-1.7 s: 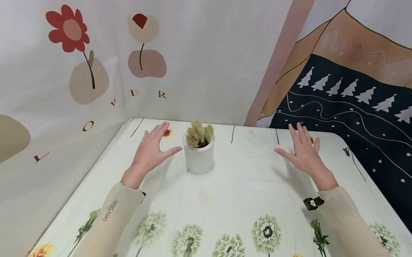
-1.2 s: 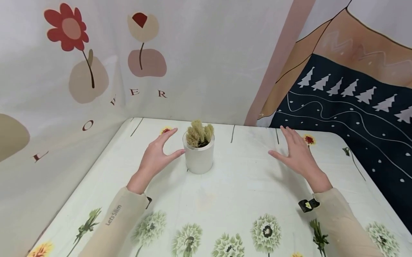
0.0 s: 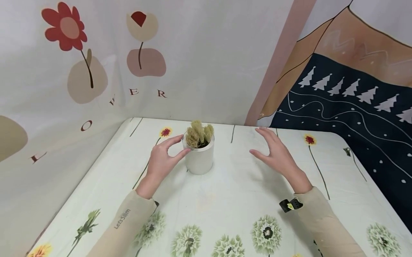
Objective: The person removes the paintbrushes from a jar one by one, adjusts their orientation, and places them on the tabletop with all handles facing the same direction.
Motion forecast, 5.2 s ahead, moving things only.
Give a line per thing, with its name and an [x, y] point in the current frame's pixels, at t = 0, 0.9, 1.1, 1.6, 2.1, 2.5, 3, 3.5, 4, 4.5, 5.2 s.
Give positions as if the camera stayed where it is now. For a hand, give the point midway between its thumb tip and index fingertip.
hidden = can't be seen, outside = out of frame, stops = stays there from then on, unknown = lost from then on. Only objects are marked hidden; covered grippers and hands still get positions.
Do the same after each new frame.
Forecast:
narrow orange-handled paintbrush: [209, 133] [209, 133] [209, 133] [209, 133] [209, 133] [209, 133] [207, 133] [210, 125] [216, 116] [223, 110] [234, 113]
right hand: [248, 140] [228, 137] [225, 136] [215, 134] [207, 132] [204, 131] [205, 129] [209, 118] [218, 106] [227, 94] [237, 94]

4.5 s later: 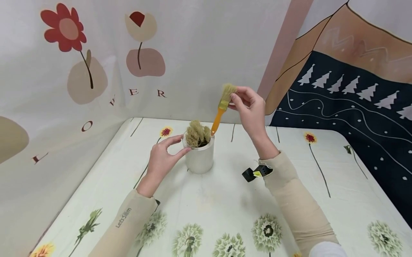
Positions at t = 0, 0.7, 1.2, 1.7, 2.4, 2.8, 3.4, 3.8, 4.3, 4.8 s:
narrow orange-handled paintbrush: [222, 109] [233, 111] [240, 115] [244, 118] [246, 127] [244, 135] [240, 144] [240, 148] [239, 150] [238, 151]
right hand: [226, 93] [236, 93] [241, 97] [245, 101] [244, 110] [243, 116] [238, 125] [237, 131] [236, 134] [236, 135]

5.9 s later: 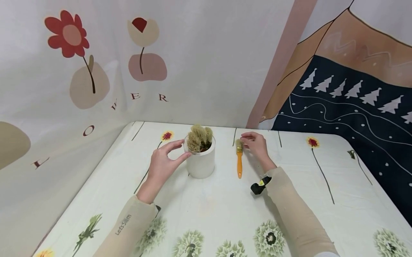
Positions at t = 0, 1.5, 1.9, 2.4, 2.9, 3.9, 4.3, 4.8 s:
right hand: [236, 137] [215, 134] [210, 136] [206, 136] [205, 136] [205, 136] [202, 134] [202, 132]

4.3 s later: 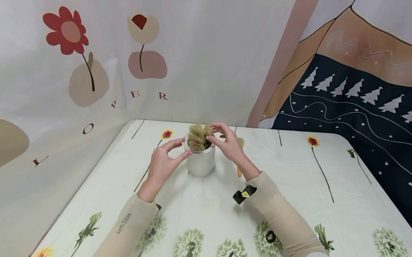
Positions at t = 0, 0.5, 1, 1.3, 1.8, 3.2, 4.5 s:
narrow orange-handled paintbrush: [207, 133] [209, 133] [211, 132] [212, 130] [218, 123] [246, 123] [254, 139]
right hand: [203, 132] [202, 130] [203, 128] [204, 125] [216, 114] [248, 108] [253, 123]

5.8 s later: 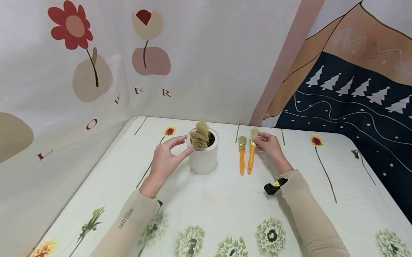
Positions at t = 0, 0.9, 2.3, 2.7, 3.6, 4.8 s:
right hand: [250, 136] [247, 143] [241, 131] [234, 128] [218, 127] [204, 130]

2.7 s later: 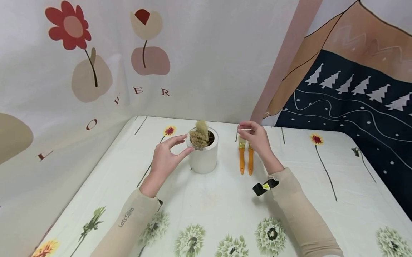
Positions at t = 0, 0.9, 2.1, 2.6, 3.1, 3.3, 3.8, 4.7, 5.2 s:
wide orange-handled paintbrush: [203, 130] [203, 130] [203, 130] [203, 130] [203, 131] [203, 131] [203, 131] [216, 119] [230, 111]
right hand: [234, 127] [218, 126] [203, 130] [200, 132] [201, 134] [202, 133] [202, 129] [219, 110] [238, 100]

